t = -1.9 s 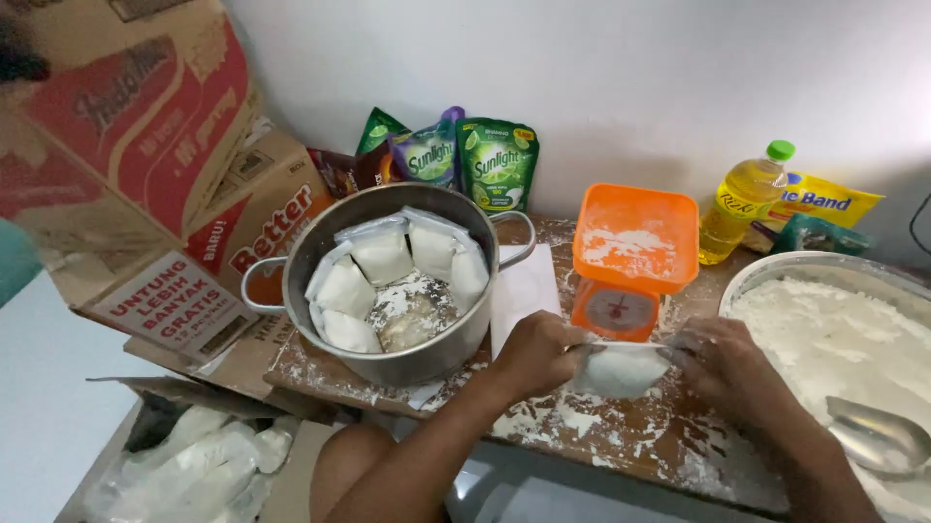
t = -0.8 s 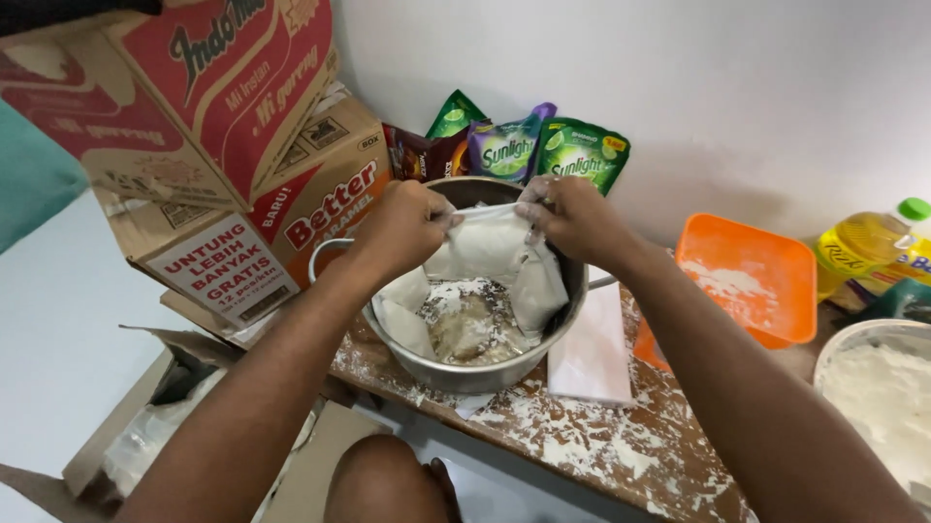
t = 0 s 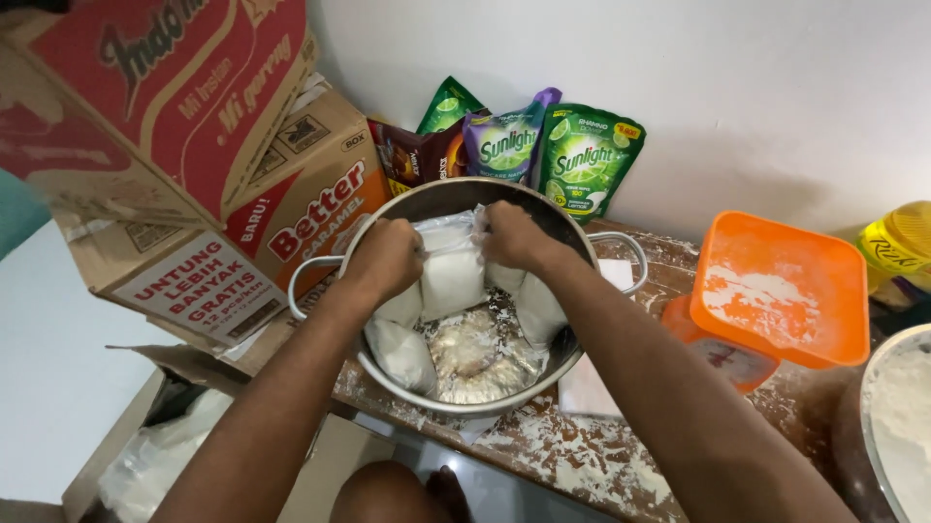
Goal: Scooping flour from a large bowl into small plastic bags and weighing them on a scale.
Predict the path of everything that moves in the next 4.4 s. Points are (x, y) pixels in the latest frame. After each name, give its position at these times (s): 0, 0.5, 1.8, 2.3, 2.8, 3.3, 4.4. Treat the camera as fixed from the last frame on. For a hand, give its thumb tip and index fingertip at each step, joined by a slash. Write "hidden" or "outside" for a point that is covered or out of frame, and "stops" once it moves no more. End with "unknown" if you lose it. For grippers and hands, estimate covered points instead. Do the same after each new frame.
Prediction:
left hand: (409, 259)/(415, 272) (409, 265)/(414, 271) (725, 504)/(668, 514) (696, 479)/(667, 481) (636, 482)/(591, 468) (635, 486)/(593, 463) (650, 501)/(612, 482)
right hand: (482, 247)/(482, 242) (481, 253)/(482, 243) (766, 504)/(747, 484) (743, 497)/(726, 479) (630, 437)/(618, 396) (613, 382)/(588, 340) (610, 360)/(600, 342)

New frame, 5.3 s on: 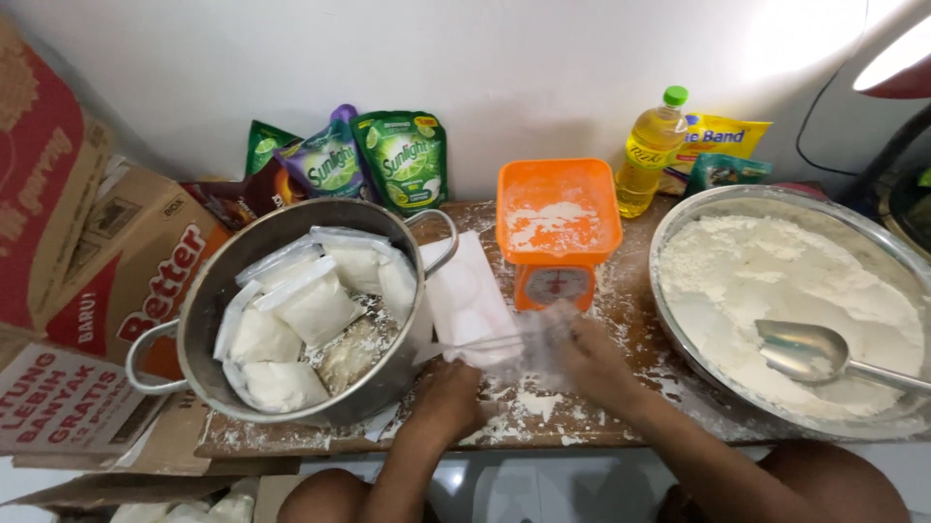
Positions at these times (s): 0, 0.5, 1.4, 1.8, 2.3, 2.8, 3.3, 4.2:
clear plastic bag: (502, 346) (577, 348) (602, 374) (598, 328) (586, 337) (588, 346) (586, 352) (573, 361)
left hand: (505, 409)/(477, 399) (518, 348)/(532, 341) (574, 383)/(572, 379) (552, 318)/(541, 297) (569, 336)/(574, 360) (575, 356)/(577, 359) (568, 379)/(566, 379) (531, 363)/(539, 355)
right hand: (540, 320)/(537, 346) (609, 320)/(589, 342) (613, 341)/(619, 363) (630, 323)/(617, 301) (601, 353)/(599, 343) (575, 376)/(581, 362) (585, 385)/(581, 374) (593, 375)/(586, 352)

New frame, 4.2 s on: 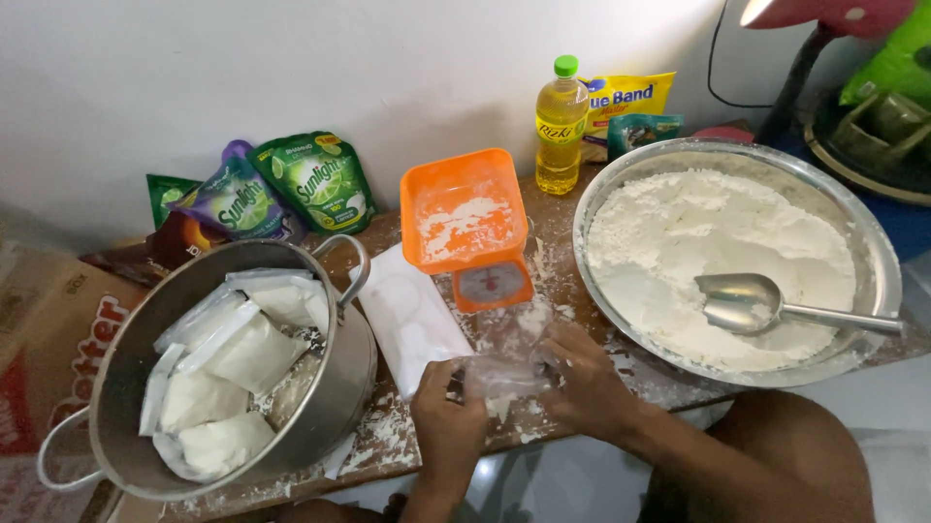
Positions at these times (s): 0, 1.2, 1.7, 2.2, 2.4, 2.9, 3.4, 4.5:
clear plastic bag: (508, 363) (513, 364) (507, 344) (501, 339) (500, 347) (502, 365) (506, 384) (499, 351)
left hand: (468, 374)/(474, 364) (509, 407)/(489, 368) (500, 396)/(468, 342) (465, 391)/(451, 359) (468, 367)/(460, 370) (482, 376)/(482, 375) (481, 395)/(485, 380) (460, 388)/(468, 372)
right hand: (529, 374)/(516, 353) (538, 349)/(552, 387) (514, 392)/(510, 338) (545, 354)/(547, 348) (539, 363)/(539, 349) (527, 352)/(514, 356) (528, 355)/(543, 401) (536, 362)/(539, 365)

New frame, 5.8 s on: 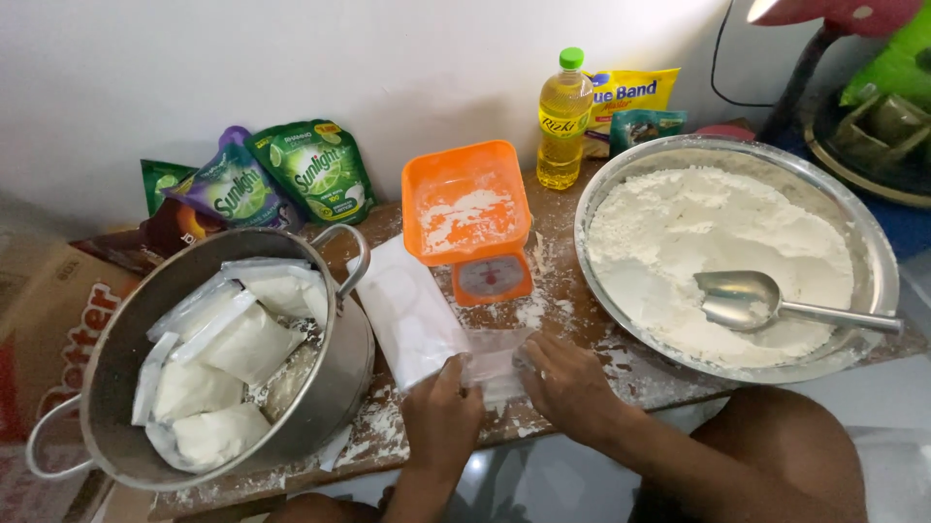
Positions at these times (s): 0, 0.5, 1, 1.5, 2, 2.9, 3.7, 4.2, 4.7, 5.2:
clear plastic bag: (496, 365) (499, 361) (499, 364) (499, 370) (506, 372) (496, 345) (540, 386) (515, 373) (481, 351) (493, 369)
left hand: (469, 381)/(469, 359) (475, 386)/(473, 385) (484, 389)/(475, 378) (471, 387)/(471, 393) (473, 392)/(468, 397) (457, 362)/(455, 355) (477, 391)/(487, 377) (475, 366)/(482, 365) (452, 374)/(448, 351) (468, 384)/(463, 361)
right hand: (519, 363)/(520, 361) (529, 363)/(522, 353) (520, 372)/(507, 363) (530, 365)/(515, 355) (534, 375)/(529, 356) (529, 360)/(537, 351) (543, 314)/(527, 293) (543, 309)/(535, 326) (503, 386)/(510, 348) (519, 353)/(521, 352)

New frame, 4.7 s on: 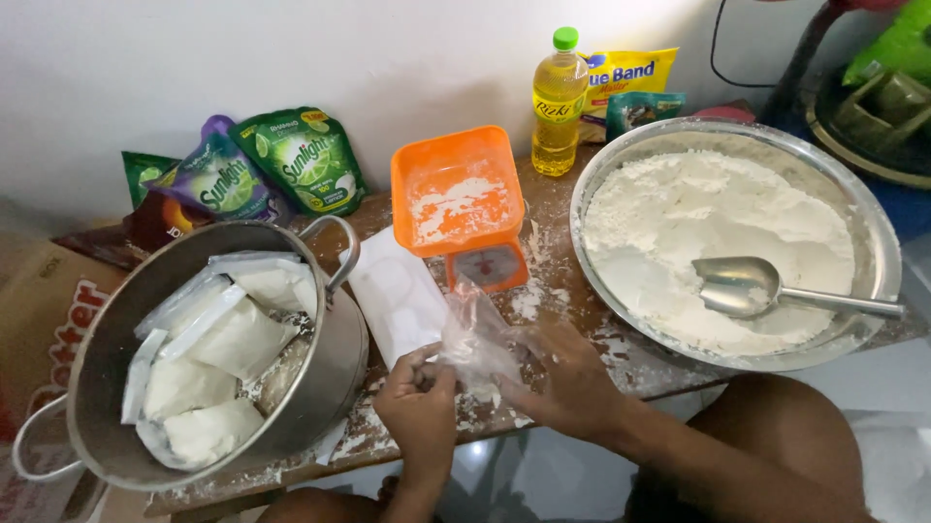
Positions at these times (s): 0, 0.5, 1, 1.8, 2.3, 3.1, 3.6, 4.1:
clear plastic bag: (476, 343) (487, 361) (494, 370) (496, 359) (497, 357) (497, 360) (501, 344) (571, 237)
left hand: (446, 367)/(441, 344) (463, 376)/(458, 352) (474, 370)/(478, 365) (468, 374)/(472, 384) (485, 395)/(485, 375) (485, 383)/(475, 362) (472, 349)/(455, 388) (541, 231)/(545, 234)
right hand: (497, 379)/(504, 339) (513, 345)/(516, 344) (508, 379)/(493, 359) (538, 367)/(530, 361) (522, 362)/(511, 344) (530, 369)/(515, 356) (521, 335)/(526, 339) (616, 202)/(617, 205)

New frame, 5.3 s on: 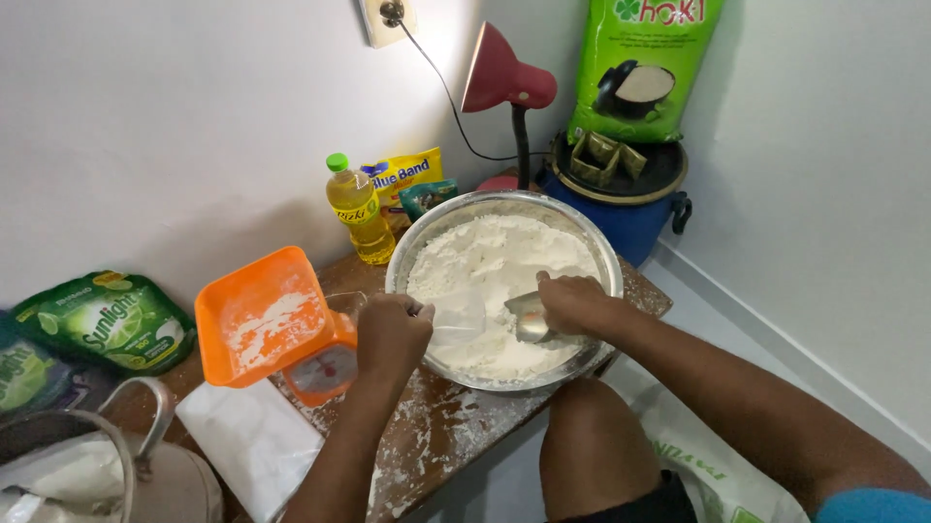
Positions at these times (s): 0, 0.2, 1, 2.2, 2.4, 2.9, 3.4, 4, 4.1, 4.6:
clear plastic bag: (455, 315) (454, 319) (449, 315) (468, 325) (470, 327) (467, 324) (455, 325) (465, 317) (467, 316) (456, 318)
metal scoop: (532, 317) (530, 319) (496, 304) (509, 288) (503, 298) (485, 304) (463, 302) (534, 298) (533, 299) (550, 289)
left hand: (433, 312)/(428, 318) (432, 312)/(427, 319) (425, 312)/(420, 322) (441, 309)/(448, 330) (443, 311)/(452, 334) (446, 317)/(452, 336) (430, 320)/(440, 332) (437, 318)/(445, 329) (437, 318)/(444, 326) (424, 318)/(433, 323)
right hand: (544, 316)/(543, 282) (542, 319)/(542, 282) (497, 299)/(511, 295) (533, 263)/(532, 268) (516, 270)/(519, 275) (468, 284)/(484, 280) (473, 288)/(477, 285) (552, 300)/(554, 289) (548, 302)/(555, 296) (471, 303)/(480, 323)

